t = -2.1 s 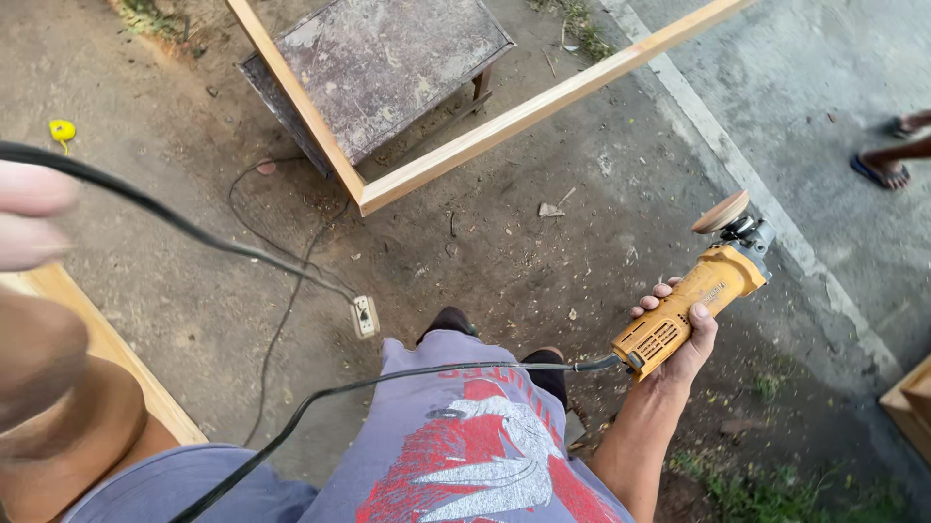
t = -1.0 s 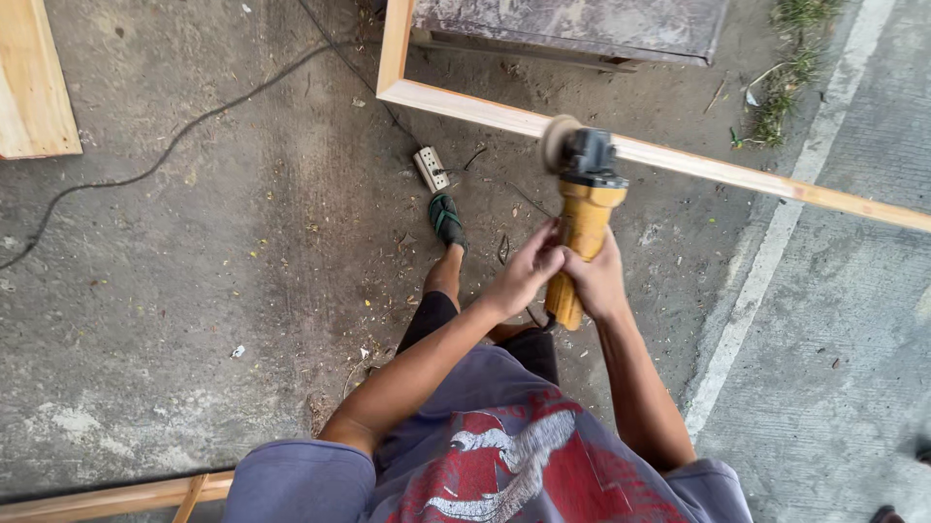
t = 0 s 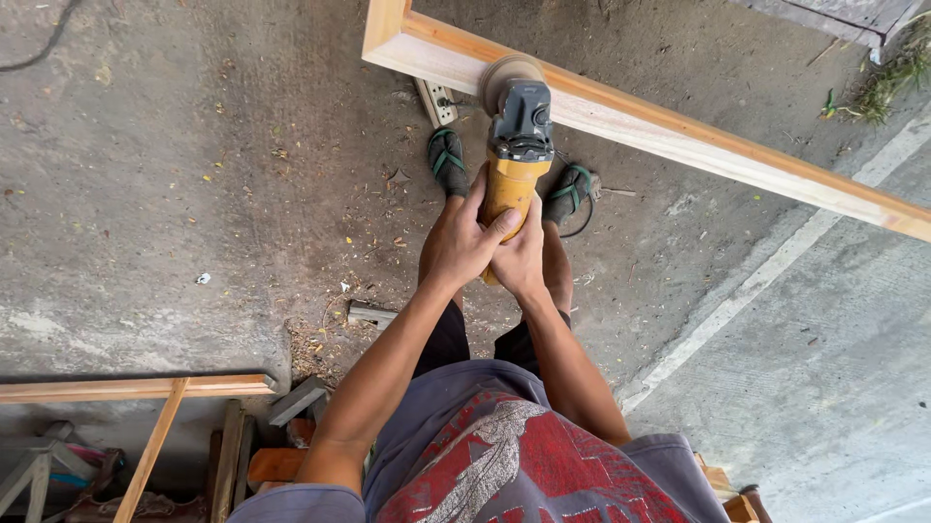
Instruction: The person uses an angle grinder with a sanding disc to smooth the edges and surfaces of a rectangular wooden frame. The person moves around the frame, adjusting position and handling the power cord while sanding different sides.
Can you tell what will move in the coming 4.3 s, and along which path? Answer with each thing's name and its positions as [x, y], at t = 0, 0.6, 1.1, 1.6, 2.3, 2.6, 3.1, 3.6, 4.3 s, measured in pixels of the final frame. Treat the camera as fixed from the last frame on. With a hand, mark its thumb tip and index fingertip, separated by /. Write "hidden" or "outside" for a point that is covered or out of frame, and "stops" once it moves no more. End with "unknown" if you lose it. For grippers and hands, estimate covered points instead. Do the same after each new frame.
yellow angle grinder: [515, 163] [464, 144] [401, 134] [432, 140] [426, 74] [409, 115] [474, 150] [452, 144] [500, 161]
left hand: [520, 214]/[496, 159] [462, 196]/[432, 148] [418, 191]/[396, 150] [435, 196]/[409, 150] [430, 130]/[398, 82] [420, 174]/[397, 132] [473, 202]/[445, 159] [463, 204]/[441, 163] [503, 210]/[477, 166]
right hand: [475, 223]/[513, 185] [430, 212]/[469, 170] [395, 207]/[434, 154] [406, 215]/[449, 164] [401, 155]/[443, 92] [397, 194]/[436, 133] [437, 215]/[481, 168] [436, 217]/[478, 168] [470, 225]/[512, 179]

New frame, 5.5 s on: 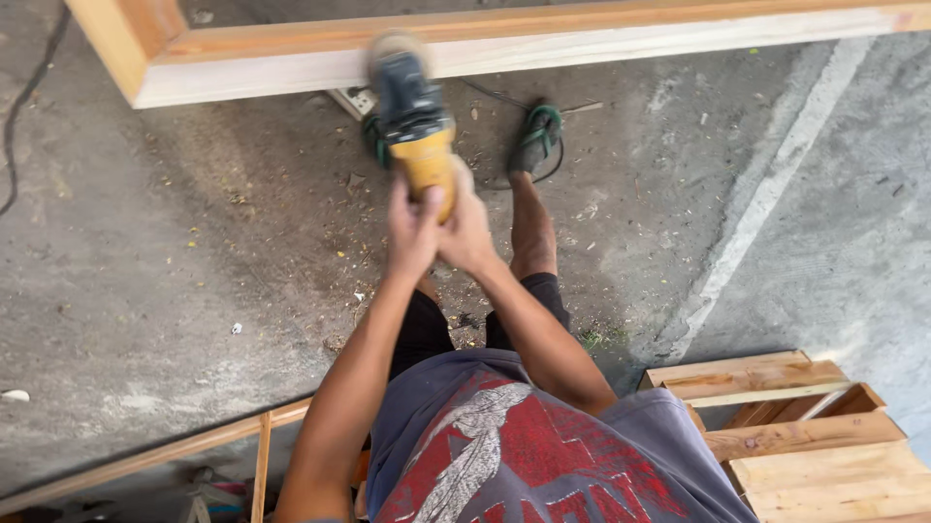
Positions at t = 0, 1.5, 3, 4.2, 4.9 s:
yellow angle grinder: [417, 137] [663, 114] [424, 136] [331, 145] [412, 146]
left hand: [441, 190]/[419, 154] [673, 156]/[631, 111] [429, 193]/[390, 151] [334, 208]/[312, 164] [429, 199]/[397, 159]
right hand: [420, 210]/[456, 153] [624, 170]/[652, 136] [417, 211]/[435, 167] [332, 226]/[350, 177] [407, 215]/[437, 160]

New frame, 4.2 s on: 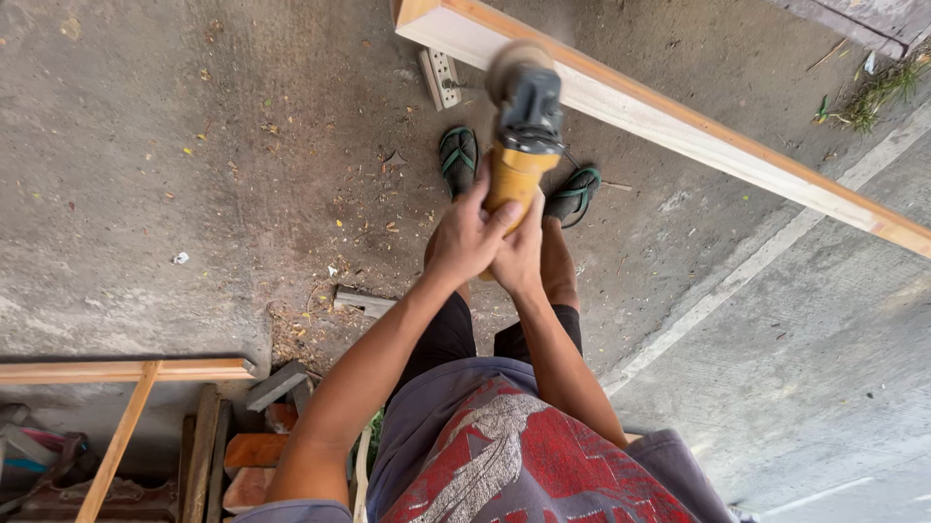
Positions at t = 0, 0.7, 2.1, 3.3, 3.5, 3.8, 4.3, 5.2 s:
yellow angle grinder: [524, 147] [579, 176] [752, 230] [712, 202] [763, 219] [813, 242] [845, 265] [813, 251]
left hand: [516, 204]/[485, 153] [581, 228]/[553, 179] [740, 270]/[718, 236] [709, 242]/[682, 212] [755, 255]/[734, 227] [814, 279]/[787, 244] [852, 296]/[826, 257] [811, 285]/[784, 252]
right hand: [480, 215]/[515, 179] [548, 233]/[589, 196] [740, 278]/[760, 250] [705, 255]/[730, 217] [751, 270]/[776, 237] [791, 281]/[814, 257] [810, 290]/[830, 274] [796, 290]/[818, 266]

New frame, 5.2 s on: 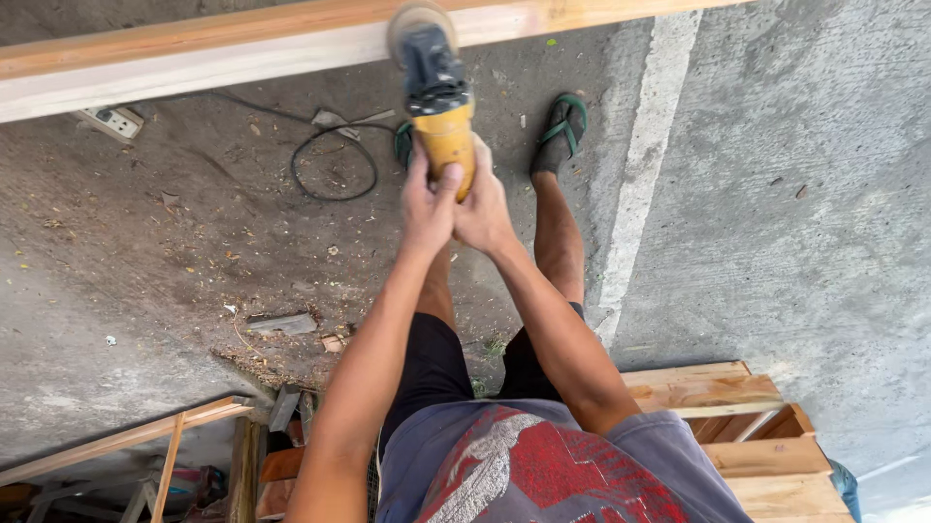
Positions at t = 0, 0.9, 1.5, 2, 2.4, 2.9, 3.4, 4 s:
yellow angle grinder: [439, 112] [565, 88] [519, 100] [310, 137] [423, 124] [574, 103] [632, 97] [673, 82]
left hand: [457, 165]/[430, 128] [580, 143]/[546, 111] [532, 152]/[490, 109] [348, 182]/[332, 154] [445, 175]/[417, 140] [568, 153]/[534, 113] [631, 147]/[599, 110] [675, 134]/[638, 92]
right hand: [435, 184]/[469, 129] [558, 158]/[592, 105] [500, 170]/[532, 123] [339, 204]/[353, 140] [423, 193]/[456, 136] [536, 165]/[570, 122] [600, 157]/[638, 115] [650, 143]/[688, 100]

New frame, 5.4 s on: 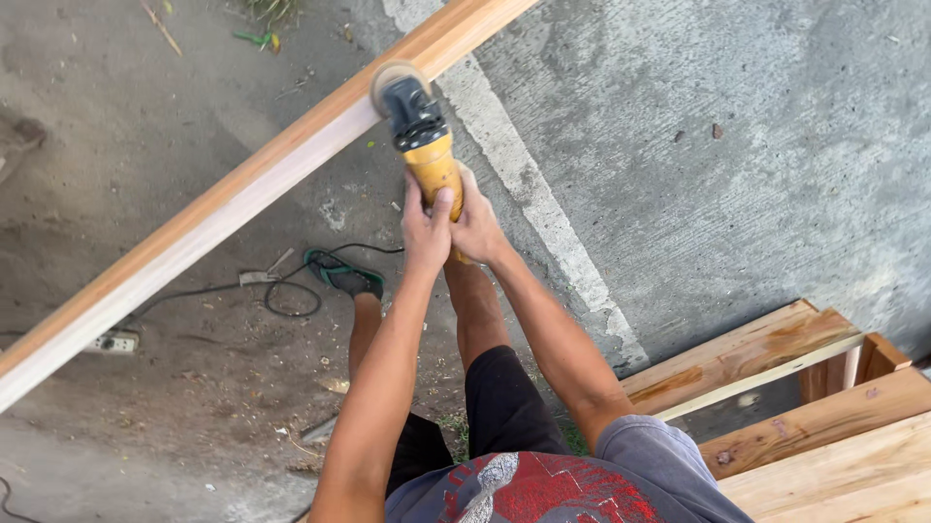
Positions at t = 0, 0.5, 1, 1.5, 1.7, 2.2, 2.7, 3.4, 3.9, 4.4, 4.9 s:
yellow angle grinder: [426, 148] [380, 149] [539, 61] outside outside outside outside [490, 99] [355, 210] [378, 202] [593, 68]
left hand: [447, 191]/[412, 162] [412, 192]/[385, 163] [554, 107]/[516, 76] [678, 21]/outside [656, 30]/[608, 10] [730, 2]/outside [699, 5]/outside [526, 135]/[477, 124] [389, 241]/[356, 220] [410, 231]/[377, 213] [604, 107]/[553, 76]
right hand: [430, 210]/[450, 157] [405, 213]/[418, 160] [540, 127]/[563, 76] [658, 36]/outside [640, 47]/outside [701, 16]/outside [676, 27]/outside [511, 165]/[517, 105] [388, 259]/[385, 208] [407, 253]/[407, 195] [576, 134]/[588, 91]

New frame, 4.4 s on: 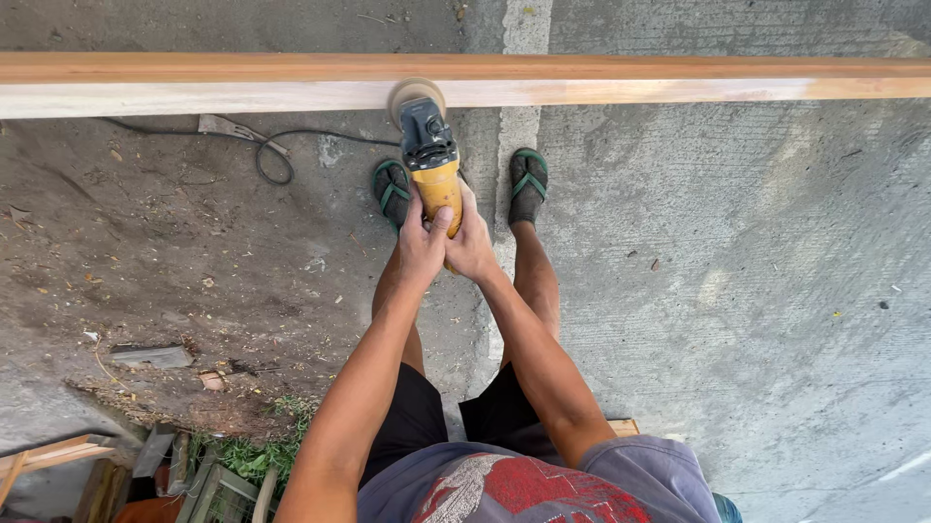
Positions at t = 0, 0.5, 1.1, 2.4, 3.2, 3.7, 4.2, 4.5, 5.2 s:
yellow angle grinder: [433, 167] [652, 173] [566, 289] outside outside outside outside outside outside
black power cord: [291, 132] [291, 132] [309, 319] outside outside outside outside outside outside
left hand: [451, 209]/[421, 176] [648, 204]/[620, 159] [550, 409]/[535, 346] outside outside outside outside outside outside
right hand: [431, 225]/[460, 177] [613, 211]/[634, 186] [550, 358]/[558, 301] outside outside outside outside outside outside

